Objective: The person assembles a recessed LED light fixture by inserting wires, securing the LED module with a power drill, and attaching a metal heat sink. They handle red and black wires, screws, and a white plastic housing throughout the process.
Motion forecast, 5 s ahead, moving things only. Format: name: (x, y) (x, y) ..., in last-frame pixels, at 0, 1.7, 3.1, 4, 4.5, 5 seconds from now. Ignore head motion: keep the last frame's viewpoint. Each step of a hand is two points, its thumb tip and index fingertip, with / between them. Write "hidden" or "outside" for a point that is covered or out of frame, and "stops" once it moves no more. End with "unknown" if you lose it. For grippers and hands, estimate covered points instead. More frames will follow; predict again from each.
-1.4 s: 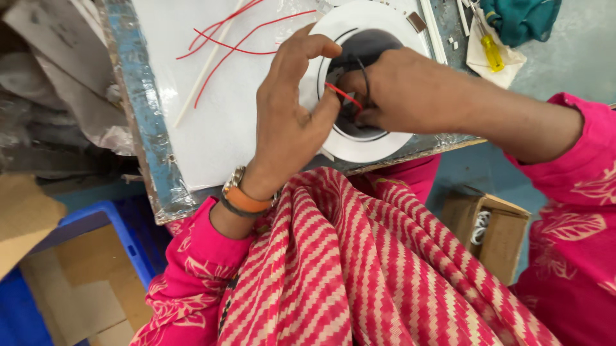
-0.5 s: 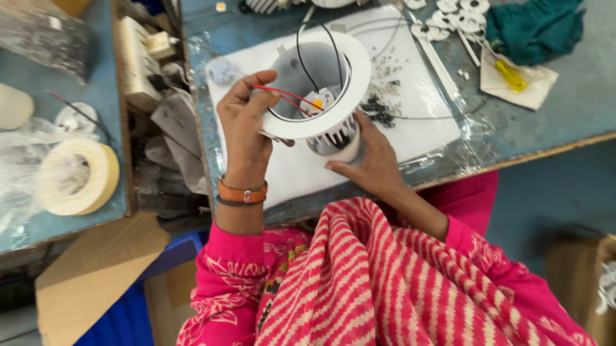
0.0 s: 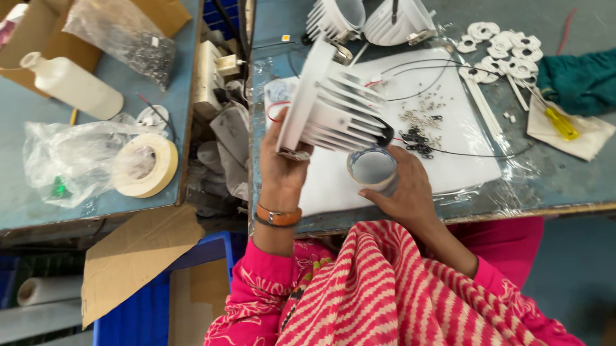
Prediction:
white recessed light housing: (327, 101) (351, 133) (320, 128) (318, 129) (323, 128) (334, 129)
yellow-handled screwdriver: (556, 117) hidden (402, 170) (385, 164) (397, 170) (396, 169)
red and black wire pair: hidden hidden (274, 142) (276, 145) (280, 143) (285, 124)
tape roll with blue-printed core: (372, 168) (373, 153) stops
left hand: (279, 120)/(287, 111) (345, 153)/(338, 136) (347, 161)/(336, 145) (350, 160)/(338, 146) (353, 159)/(342, 146) (349, 158)/(339, 141)

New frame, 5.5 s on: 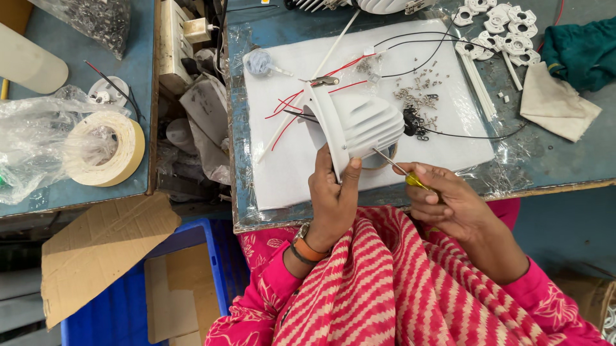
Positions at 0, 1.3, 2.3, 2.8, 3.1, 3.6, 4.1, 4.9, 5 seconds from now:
white recessed light housing: (354, 127) (346, 127) (350, 105) (403, 124) (400, 123) (392, 121) (368, 121) (344, 128) (351, 122)
yellow-handled screwdriver: (411, 179) (534, 102) (524, 106) (516, 109) stops
red and black wire pair: (300, 115) hidden hidden hidden hidden (379, 172) (370, 202) (400, 142) (395, 129)
left hand: (356, 159)/(344, 137) (326, 145)/(327, 123) (367, 160)/(360, 127) (386, 154)/(396, 134) (363, 126)/(339, 95) (357, 153)/(335, 99) (359, 154)/(329, 107) (339, 148)/(302, 103) (340, 148)/(302, 102)
right hand: (420, 168)/(399, 172) (533, 114)/(539, 105) (483, 100)/(491, 77) (436, 107)/(441, 107) unknown

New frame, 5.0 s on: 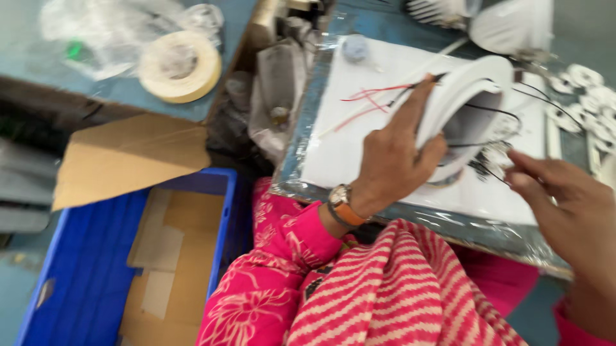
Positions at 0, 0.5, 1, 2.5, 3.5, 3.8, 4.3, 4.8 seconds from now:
white recessed light housing: (464, 117) (470, 110) (462, 117) (497, 128) (491, 130) (491, 129) (488, 131) (482, 137)
red and black wire pair: (486, 142) (441, 198) (466, 131) (478, 166) (473, 167) (465, 176) (461, 178) (456, 180)
left hand: (436, 139)/(422, 79) (435, 142)/(434, 85) (427, 132)/(424, 82) (454, 145)/(464, 93) (448, 147)/(457, 95) (449, 143)/(457, 93) (447, 144)/(455, 96) (447, 144)/(452, 98)
right hand: (511, 175)/(513, 152) (448, 155)/(460, 118) (504, 162)/(493, 139) (497, 147)/(486, 138) (476, 152)/(468, 137) (465, 156)/(458, 136) (462, 158)/(455, 139) (466, 158)/(453, 142)

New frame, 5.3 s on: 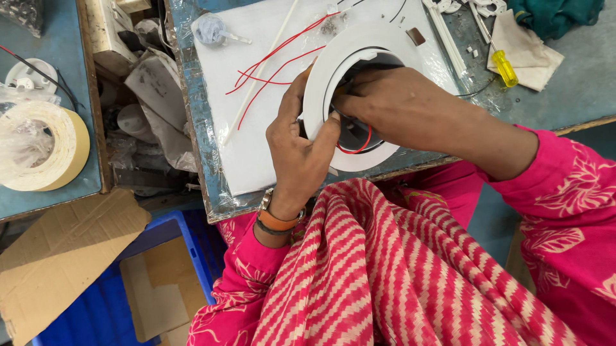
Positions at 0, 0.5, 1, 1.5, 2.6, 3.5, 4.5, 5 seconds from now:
white recessed light housing: (361, 92) (362, 93) (362, 93) (352, 92) (351, 84) (335, 75) (353, 104) (358, 96)
red and black wire pair: (364, 143) (363, 143) (363, 143) (353, 137) (349, 126) (350, 113) (340, 132) (351, 128)
left hand: (332, 114)/(312, 67) (333, 118)/(313, 71) (329, 117)/(310, 72) (321, 119)/(303, 73) (317, 115)/(295, 70) (287, 98)/(281, 63) (310, 126)/(287, 80) (311, 117)/(299, 79)
right hand: (363, 116)/(345, 106) (358, 119)/(344, 105) (347, 126)/(350, 109) (345, 127)/(348, 110) (351, 113)/(339, 99) (370, 172)/(376, 178) (389, 196)/(389, 188) (374, 165)/(371, 152)

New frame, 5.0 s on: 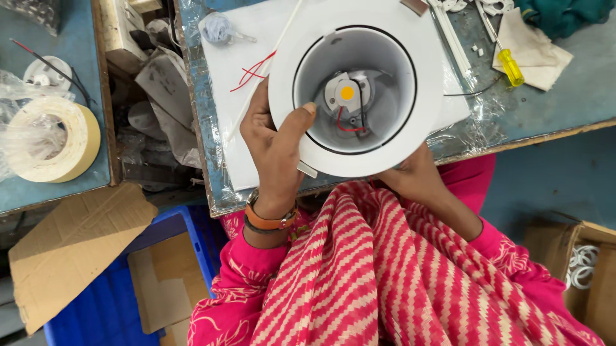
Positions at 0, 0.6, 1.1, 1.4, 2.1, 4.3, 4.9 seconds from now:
white recessed light housing: (354, 89) (361, 97) (352, 75) (343, 68) (346, 74) (319, 120) (319, 120)
red and black wire pair: (352, 126) (361, 130) (360, 119) (377, 167) (360, 155) (345, 152) (330, 152)
left hand: (307, 110)/(297, 72) (312, 128)/(290, 79) (300, 93)/(299, 57) (299, 75)/(306, 66) (301, 77)/(313, 64) (349, 143)/(350, 152) (334, 142)/(334, 152)
right hand: (375, 163)/(372, 150) (367, 187)/(363, 172) (373, 155)/(371, 140) (365, 136)/(356, 138) (360, 136)/(351, 146) unknown

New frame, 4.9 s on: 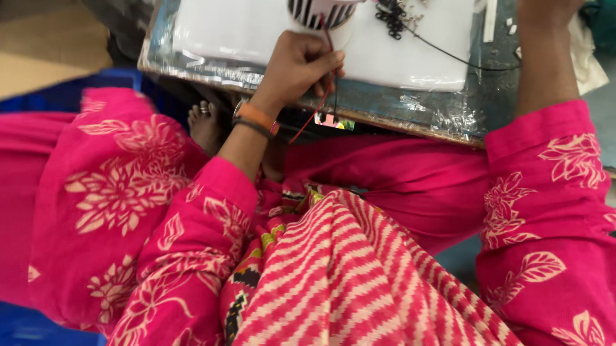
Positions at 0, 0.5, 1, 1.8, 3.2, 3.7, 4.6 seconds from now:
white recessed light housing: (322, 10) (322, 10) (322, 10) (322, 10) (322, 10) (322, 10) (373, 14)
red and black wire pair: (332, 67) (340, 67) (353, 116) (404, 118) (408, 118) hidden hidden
white wire sleeve: hidden hidden (563, 38) (450, 173) (430, 149) (378, 92) hidden
left hand: (342, 54)/(336, 70) (349, 70)/(345, 84) (359, 124)/(356, 133) (422, 125)/(421, 118) (397, 116)/(414, 117) (355, 76)/(352, 25) (371, 76)/(361, 45)
right hand: outside/(555, 3) outside (575, 26)/(614, 7) (442, 180)/(454, 166) (428, 155)/(440, 147) (379, 99)/(387, 89) (393, 90)/(399, 87)

